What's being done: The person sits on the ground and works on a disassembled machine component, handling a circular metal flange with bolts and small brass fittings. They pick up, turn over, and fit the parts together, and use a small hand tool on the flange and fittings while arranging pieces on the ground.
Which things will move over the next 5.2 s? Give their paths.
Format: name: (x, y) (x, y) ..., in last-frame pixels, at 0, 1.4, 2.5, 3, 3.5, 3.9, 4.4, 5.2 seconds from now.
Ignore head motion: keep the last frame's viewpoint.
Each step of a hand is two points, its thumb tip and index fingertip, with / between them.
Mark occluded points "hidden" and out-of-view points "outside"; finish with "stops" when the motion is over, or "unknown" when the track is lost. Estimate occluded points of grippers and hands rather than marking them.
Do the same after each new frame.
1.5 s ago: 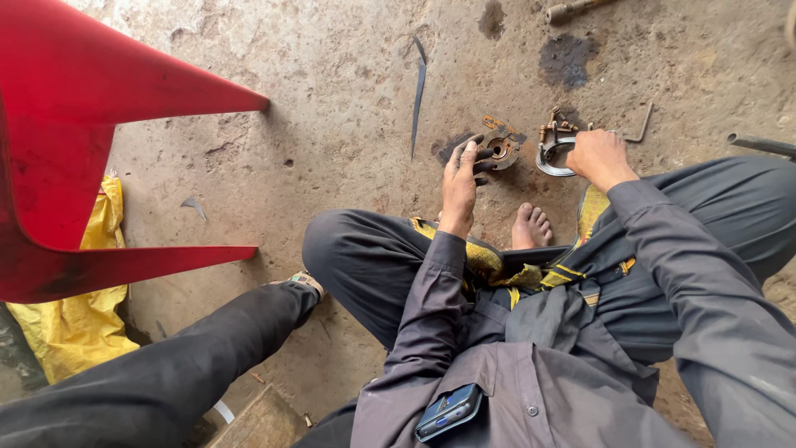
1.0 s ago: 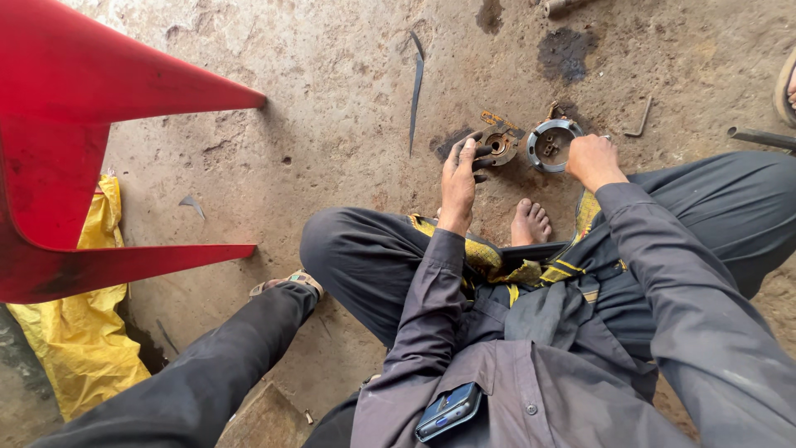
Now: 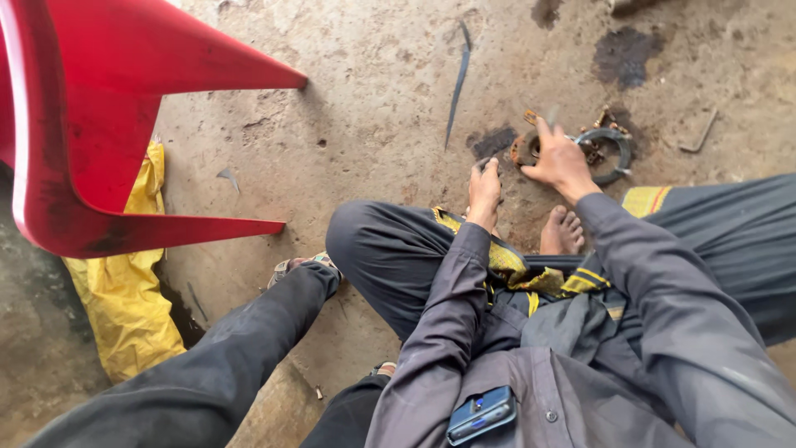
rusty round flange housing: (532, 151) (514, 105) (531, 166) (520, 152) stops
dark grey sandpaper piece: (483, 164) hidden hidden hidden hidden hidden (464, 141) (468, 157)
left hand: (495, 150)/(491, 152) (514, 126)/(500, 75) (540, 182)/(537, 125) (533, 164)/(517, 129) (499, 169)/(479, 121) (485, 117)/(503, 123) (473, 131)/(479, 131) (479, 149)/(479, 149)
right hand: (521, 169)/(541, 113) (585, 143)/(583, 135) (581, 130)/(577, 125) (577, 128)/(575, 123) (578, 144)/(572, 128) (526, 146)/(562, 103) (533, 139)/(524, 152) (531, 151)/(535, 158)

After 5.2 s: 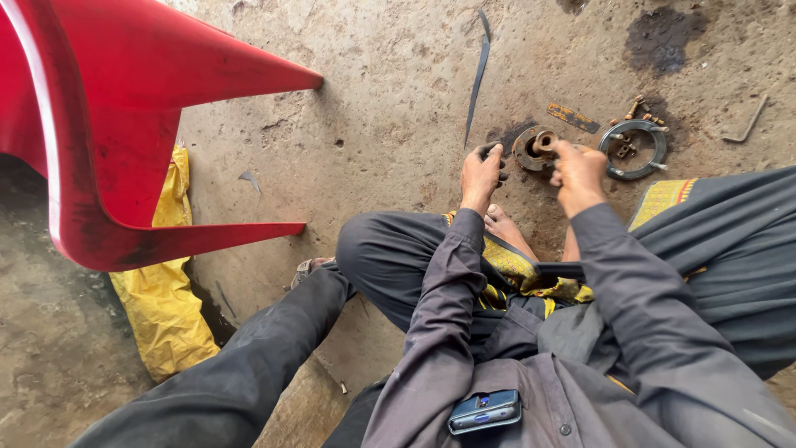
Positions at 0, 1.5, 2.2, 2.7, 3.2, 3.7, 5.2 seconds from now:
rusty cylindrical sleeve: (544, 144) (573, 168) (585, 164) (592, 168) (556, 193) (544, 189) (483, 196)
dark grey sandpaper piece: (489, 152) (531, 171) (537, 179) (555, 198) hidden hidden (503, 195)
left hand: (501, 144)/(500, 143) (562, 177)/(558, 154) (557, 167)/(562, 176) (548, 160)/(578, 176) (538, 163)/(568, 174) (534, 166)/(558, 178) (468, 178)/(494, 199)
right hand: (556, 143)/(561, 150) (603, 170)/(591, 173) (603, 176)/(588, 166) (582, 190)/(593, 163) (548, 211)/(569, 174) (550, 224)/(559, 164) (567, 134)/(578, 117)

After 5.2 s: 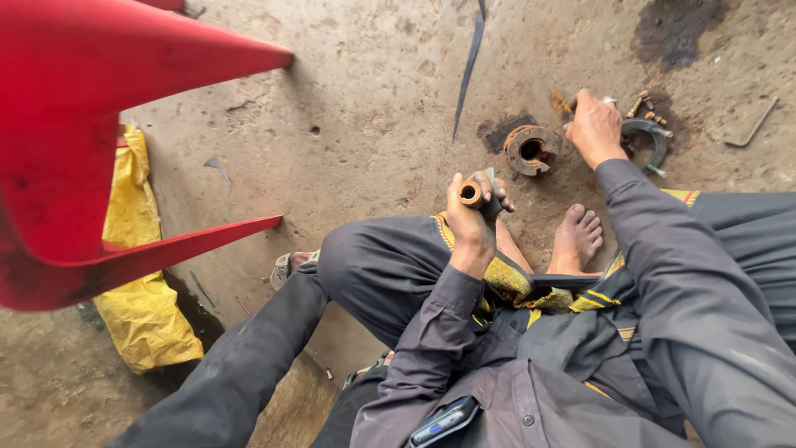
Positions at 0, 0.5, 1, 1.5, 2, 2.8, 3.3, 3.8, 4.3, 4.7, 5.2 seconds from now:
rusty cylindrical sleeve: (471, 195) (460, 213) (464, 189) (479, 162) (507, 156) (522, 157) stops
flat rusty blade: (566, 108) (595, 74) (639, 52) (624, 153) (546, 207) (545, 219) stops
dark grey sandpaper piece: (493, 195) (480, 204) (485, 188) (496, 171) hidden hidden hidden hidden hidden hidden hidden
left hand: (456, 175)/(483, 199) (442, 186)/(471, 211) (445, 168)/(477, 190) (456, 145)/(489, 161) (483, 133)/(517, 138) (499, 134)/(529, 138) (502, 139)/(529, 145) (507, 140)/(536, 146) (508, 141)/(538, 144) (503, 143)/(529, 145) (498, 143)/(526, 145)
right hand: (561, 119)/(574, 101) (592, 85)/(600, 79) (631, 59)/(631, 61) (614, 149)/(613, 134) (552, 213)/(550, 184) (547, 220)/(553, 190) (546, 220)/(552, 190) (541, 222)/(545, 194) stops

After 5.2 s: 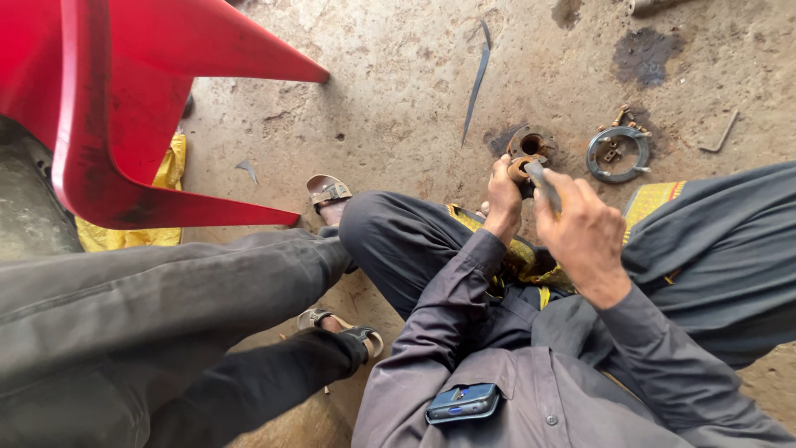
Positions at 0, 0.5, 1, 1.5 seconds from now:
rusty cylindrical sleeve: (524, 169) (522, 170) (532, 173) (545, 174)
flat rusty blade: (545, 185) (550, 186) (548, 167) (570, 171)
left hand: (501, 154)/(526, 157) (501, 155)/(526, 159) (509, 154)/(539, 166) (528, 159)/(532, 182)
right hand: (537, 197)/(548, 176) (543, 197)/(554, 177) (559, 182)/(564, 157) (566, 165)/(562, 175)

